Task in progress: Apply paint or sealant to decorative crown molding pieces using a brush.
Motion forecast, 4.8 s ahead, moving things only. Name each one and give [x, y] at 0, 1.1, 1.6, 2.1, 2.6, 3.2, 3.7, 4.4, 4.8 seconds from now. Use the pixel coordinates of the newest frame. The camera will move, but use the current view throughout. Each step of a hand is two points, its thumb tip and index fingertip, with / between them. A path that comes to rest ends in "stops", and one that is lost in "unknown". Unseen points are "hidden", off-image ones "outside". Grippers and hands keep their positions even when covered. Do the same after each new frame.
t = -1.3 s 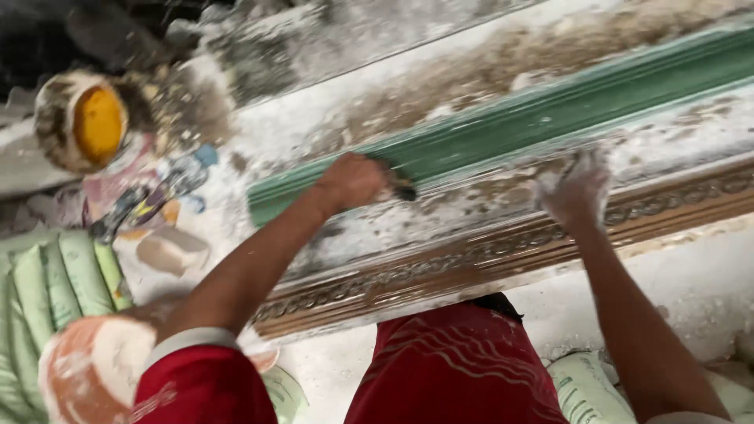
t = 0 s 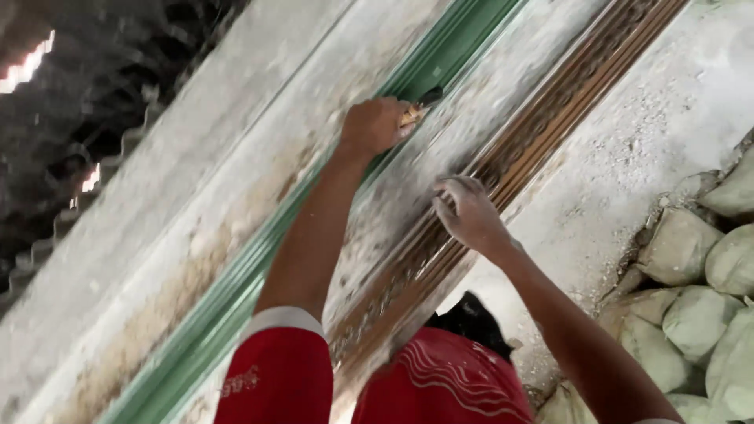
wooden-handled paintbrush: [413, 112] outside [427, 27] [207, 267] outside outside outside [259, 222] [405, 73]
left hand: [413, 129]/[404, 115] outside [440, 22]/[415, 19] [210, 269]/[205, 279] outside outside outside [269, 214]/[267, 225] [406, 59]/[397, 72]
right hand: [433, 202]/[435, 188] [554, 7]/outside outside [372, 223]/[365, 207] [191, 420]/[195, 402] outside/[157, 423] [211, 400]/[202, 383] [348, 215]/[352, 200] [473, 63]/[481, 56]

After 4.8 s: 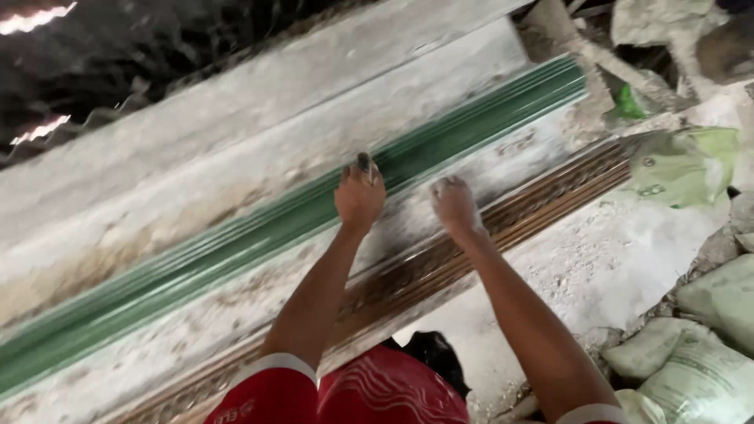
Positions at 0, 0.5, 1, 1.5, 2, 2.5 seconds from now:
wooden-handled paintbrush: [369, 171] [523, 87] [568, 78] outside outside outside
left hand: [373, 162]/[364, 167] [528, 92]/[506, 81] [578, 74]/[562, 80] outside outside outside
right hand: [432, 182]/[441, 179] [560, 114]/[567, 109] [611, 115]/[604, 108] [364, 287]/[357, 288] outside outside

